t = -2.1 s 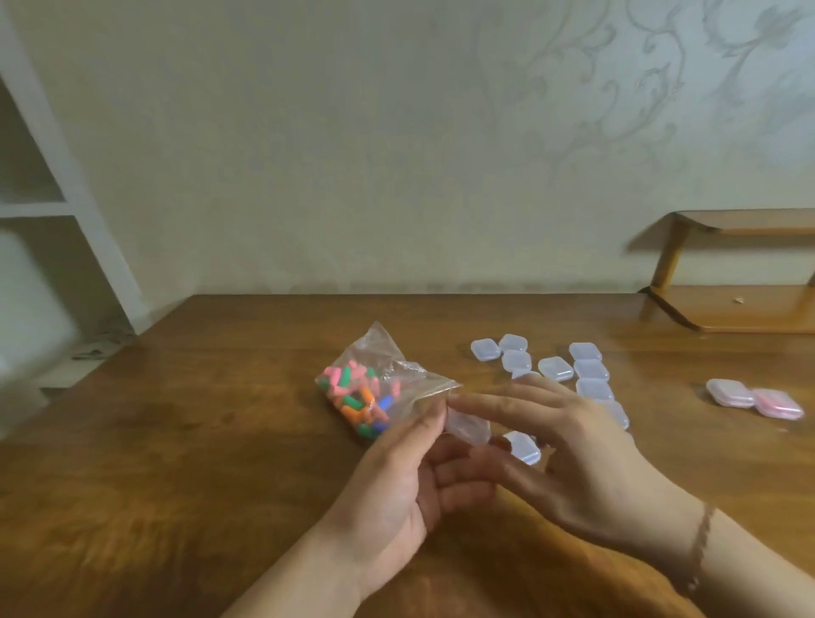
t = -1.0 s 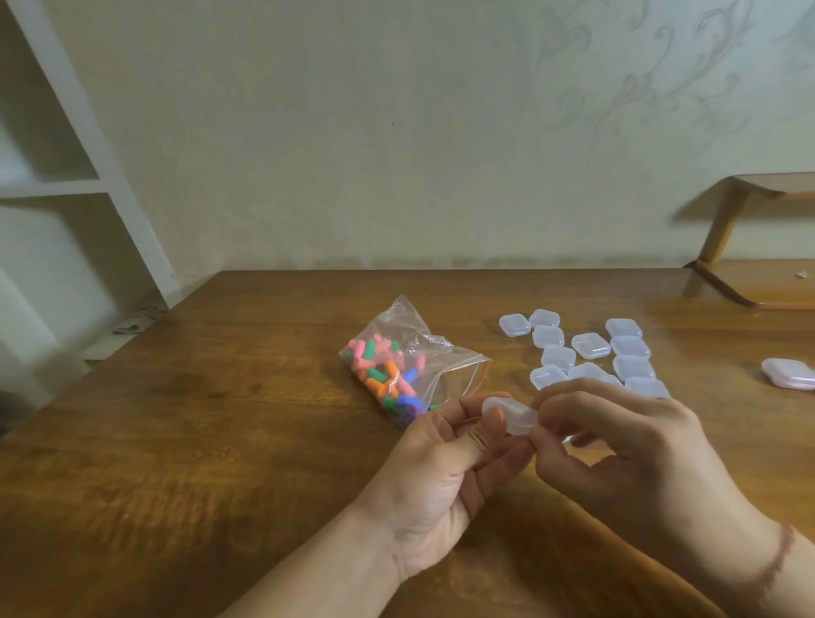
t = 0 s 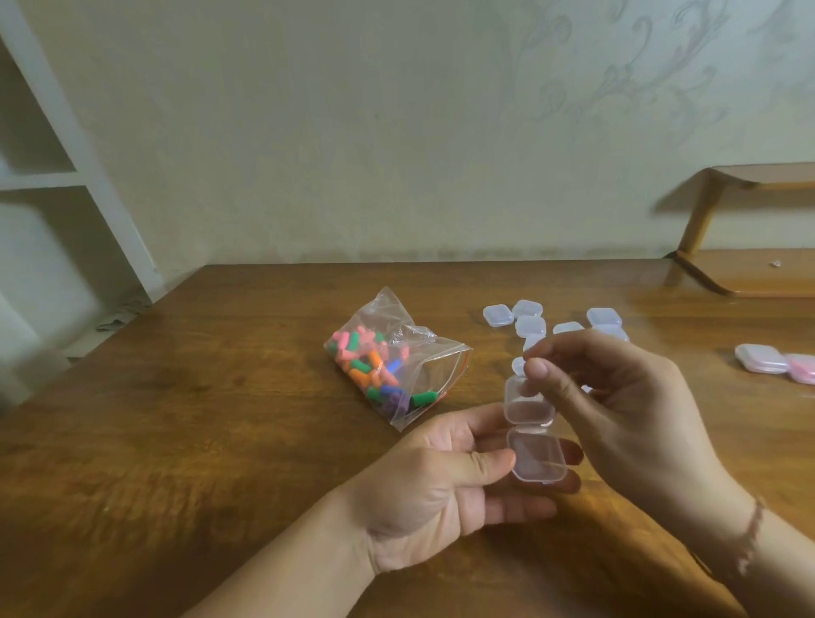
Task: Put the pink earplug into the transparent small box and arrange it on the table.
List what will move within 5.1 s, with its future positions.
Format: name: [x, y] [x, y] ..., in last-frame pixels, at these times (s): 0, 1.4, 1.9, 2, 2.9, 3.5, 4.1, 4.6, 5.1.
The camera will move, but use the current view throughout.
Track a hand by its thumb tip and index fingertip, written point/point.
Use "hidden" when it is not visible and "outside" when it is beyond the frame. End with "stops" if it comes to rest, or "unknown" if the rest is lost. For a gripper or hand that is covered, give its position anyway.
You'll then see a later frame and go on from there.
small transparent box: [534, 440] [326, 338] [342, 333] [364, 334] [368, 332] [328, 336] [343, 331] [389, 338] [444, 359]
clear zip bag of colorful earplugs: [388, 359] [380, 356] [386, 364] [386, 364] [386, 364] [385, 353] [403, 367] [405, 351] [405, 351]
pink foam earplug: hidden hidden [430, 367] [431, 357] [370, 342] [330, 348] [343, 344] [388, 352] [442, 370]
left hand: [521, 450]/[563, 412] [316, 337]/[331, 337] [330, 329]/[351, 326] [350, 330]/[369, 324] [353, 332]/[377, 325] [328, 339]/[336, 334] [343, 333]/[349, 325] [377, 338]/[401, 330] [430, 355]/[463, 352]
right hand: [528, 368]/[530, 366] [418, 384]/[380, 384] [424, 374]/[420, 371] [421, 359]/[419, 357] [440, 340]/[430, 355] [422, 393]/[397, 359] [447, 406]/[406, 373] [461, 377]/[464, 364] [461, 373]/[453, 353]

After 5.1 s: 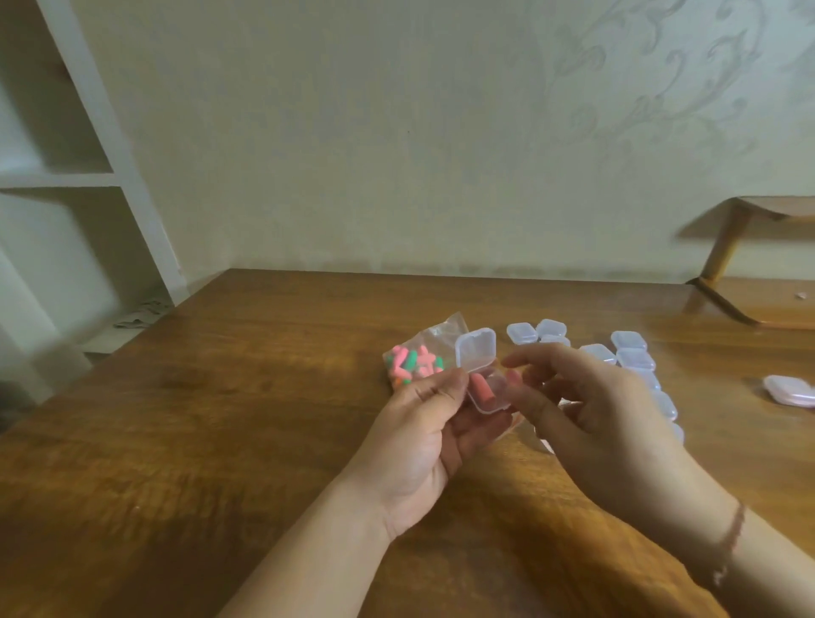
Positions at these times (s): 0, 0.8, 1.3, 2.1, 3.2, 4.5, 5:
small transparent box: [484, 376] [491, 387] [495, 389] [492, 398] outside outside outside
small transparent box: [546, 443] [546, 443] [546, 443] [546, 443] [546, 443] [559, 432] [587, 425]
pink foam earplug: [512, 380] [501, 399] [502, 397] [501, 399] hidden hidden hidden
left hand: [469, 372]/[503, 370] [474, 378]/[503, 379] [476, 375]/[504, 369] [468, 367]/[505, 371] outside [565, 460]/[555, 415] [595, 447]/[572, 376]
right hand: [503, 391]/[494, 371] [509, 406]/[505, 412] [515, 406]/[513, 404] [524, 392]/[506, 356] outside [596, 431]/[581, 396] [616, 455]/[599, 398]

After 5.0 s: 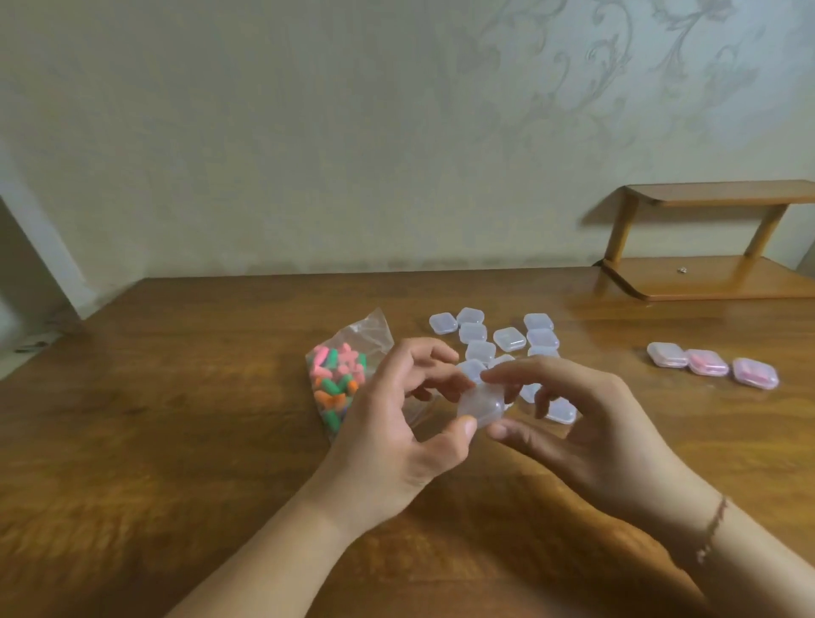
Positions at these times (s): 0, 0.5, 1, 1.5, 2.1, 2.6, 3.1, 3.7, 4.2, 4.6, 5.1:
small transparent box: [481, 404] [474, 400] [475, 422] [495, 473] [400, 426] [279, 372] [293, 373] [302, 375] [369, 404] [366, 393] [372, 392]
clear zip bag of colorful earplugs: [348, 372] [348, 372] [348, 372] [348, 372] [348, 372] [348, 372] [355, 376] [362, 372] [330, 351] stops
left hand: [480, 424]/[460, 361] [475, 417]/[458, 343] [482, 442]/[473, 357] [487, 500]/[506, 380] [409, 349]/[440, 409] [246, 332]/[291, 342] [260, 333]/[300, 342] [275, 331]/[321, 351] [324, 340]/[400, 372] [328, 351]/[397, 361] [320, 346]/[388, 361]
right hand: [491, 429]/[481, 378] [506, 407]/[507, 399] [504, 427]/[513, 425] [502, 424]/[495, 410] [473, 416]/[466, 395] [368, 463]/[353, 408] [379, 411]/[357, 388] [388, 405]/[369, 382] [360, 400]/[348, 378] [354, 423]/[358, 404] [350, 433]/[348, 400]

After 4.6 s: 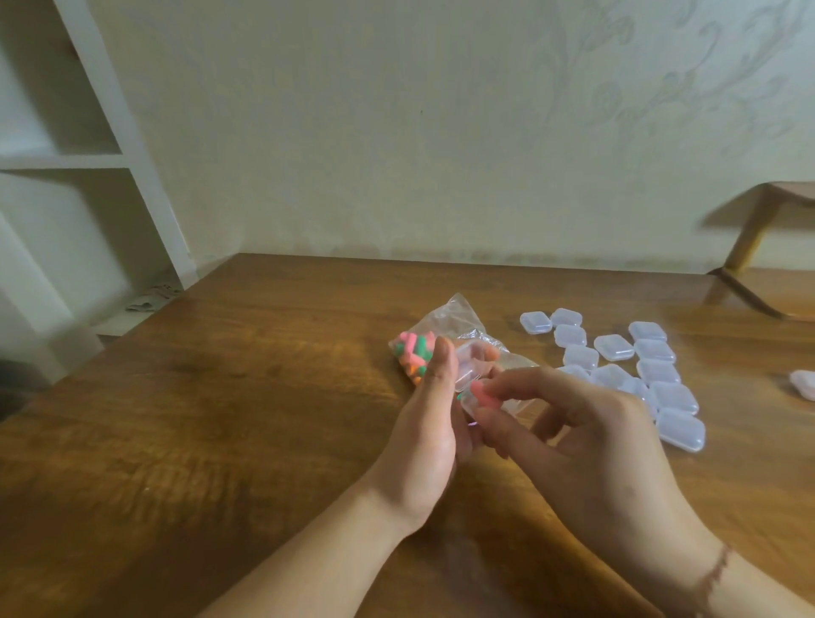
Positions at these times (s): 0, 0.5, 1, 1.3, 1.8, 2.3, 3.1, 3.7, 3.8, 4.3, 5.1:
small transparent box: [476, 389] [478, 388] [376, 339] [388, 345] [389, 348] [411, 361] [408, 370] [517, 411] [517, 407] [514, 424] [540, 416]
clear zip bag of colorful earplugs: [448, 342] [448, 342] [448, 342] [449, 359] [454, 364] [486, 388] [497, 397] [490, 373] stops
pink foam earplug: [484, 394] [475, 402] [377, 352] [393, 357] [399, 357] [417, 371] [412, 379] [527, 426] [526, 425] [517, 448] hidden
pink foam earplug: hidden hidden hidden hidden hidden hidden [546, 419] [560, 391] [559, 401] [535, 431] hidden
left hand: [451, 340]/[520, 358] [438, 334]/[503, 358] [350, 295]/[392, 309] [362, 298]/[399, 308] [360, 302]/[400, 320] [393, 307]/[429, 336] [398, 308]/[430, 348] [484, 377]/[542, 381] [486, 370]/[535, 373] [487, 383]/[539, 390] [547, 441]/[550, 368]
right hand: [475, 420]/[477, 400] [473, 430]/[466, 395] [496, 406]/[486, 411] [475, 379]/[455, 379] [456, 378]/[448, 385] [500, 398]/[477, 398] [540, 439]/[550, 441] [589, 408]/[580, 403] [587, 417]/[567, 410] [556, 450]/[548, 447] [553, 440]/[539, 401]

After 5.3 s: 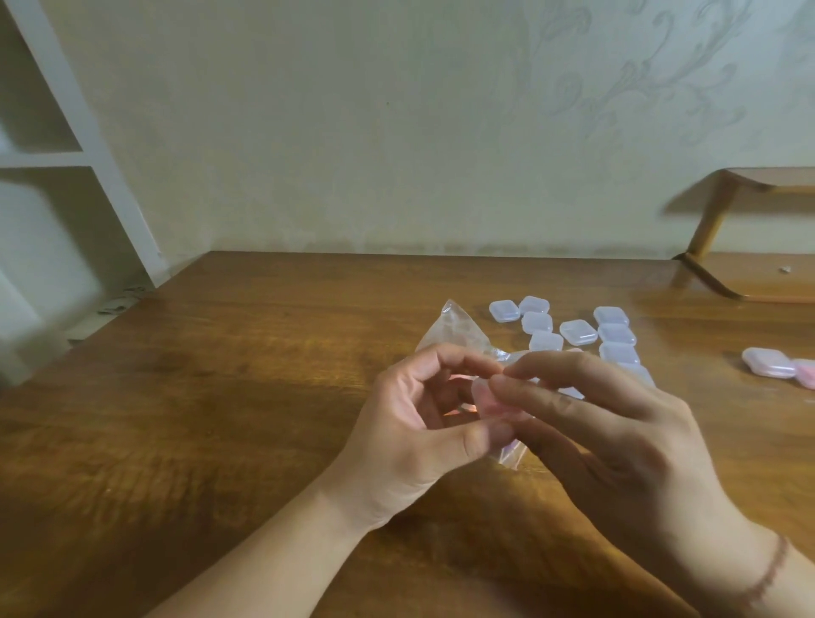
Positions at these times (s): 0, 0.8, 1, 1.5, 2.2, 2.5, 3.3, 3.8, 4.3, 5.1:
small transparent box: [495, 400] [655, 401] outside outside outside outside outside hidden hidden hidden
small transparent box: [640, 408] [640, 408] [640, 408] [640, 408] [640, 408] [614, 406] [521, 398] [534, 403] [531, 408] [519, 389]
left hand: [516, 431]/[514, 370] [688, 425]/[673, 384] outside outside outside [735, 437]/[723, 378] [537, 358]/[566, 411] [544, 397]/[584, 396] [543, 410]/[582, 421] [518, 375]/[574, 381]
right hand: [506, 410]/[496, 378] [691, 437]/[679, 401] outside outside outside [777, 385]/[756, 354] [530, 424]/[529, 368] [566, 426]/[572, 430] [569, 420]/[570, 428] [544, 431]/[556, 379]

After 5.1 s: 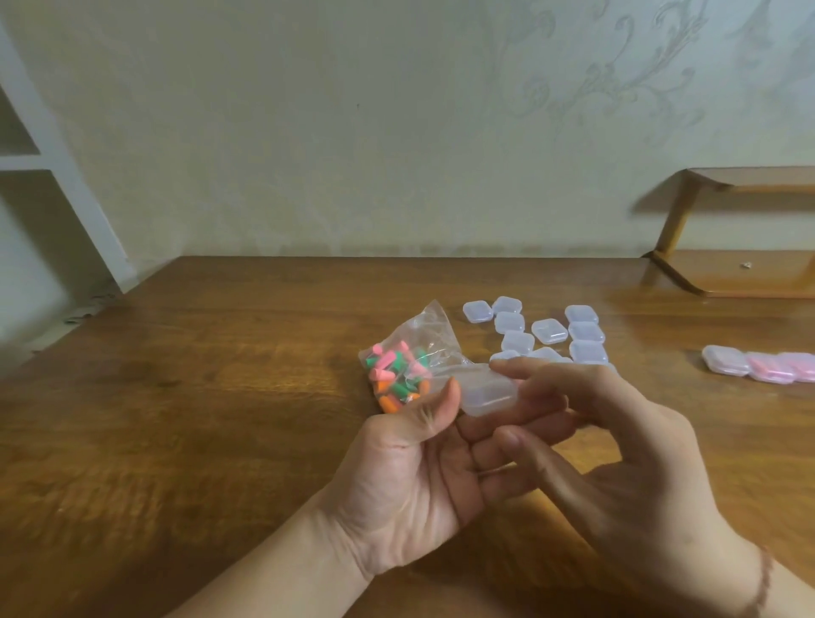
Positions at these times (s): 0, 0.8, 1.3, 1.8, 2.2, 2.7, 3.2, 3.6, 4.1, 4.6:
small transparent box: [484, 390] [495, 393] [487, 393] [500, 399] [505, 404] [493, 386] [498, 393] [510, 436] [325, 338] [359, 356]
clear zip bag of colorful earplugs: [411, 361] [411, 361] [411, 361] [411, 361] [411, 361] [411, 361] [411, 361] [411, 361] [426, 383] [426, 366]
left hand: [480, 376]/[537, 380] [514, 424]/[508, 352] [529, 435]/[497, 359] [533, 439]/[505, 379] [534, 435]/[511, 385] [519, 415]/[502, 375] [521, 418]/[502, 378] [503, 454]/[532, 379] [316, 304]/[339, 306] [352, 313]/[374, 331]
right hand: [501, 433]/[513, 380] [515, 401]/[482, 337] [507, 414]/[509, 410] [510, 430]/[514, 393] [511, 440]/[518, 406] [513, 407]/[526, 376] [532, 393]/[528, 388] [538, 392]/[532, 384] [444, 406]/[465, 431] [402, 393]/[416, 398]

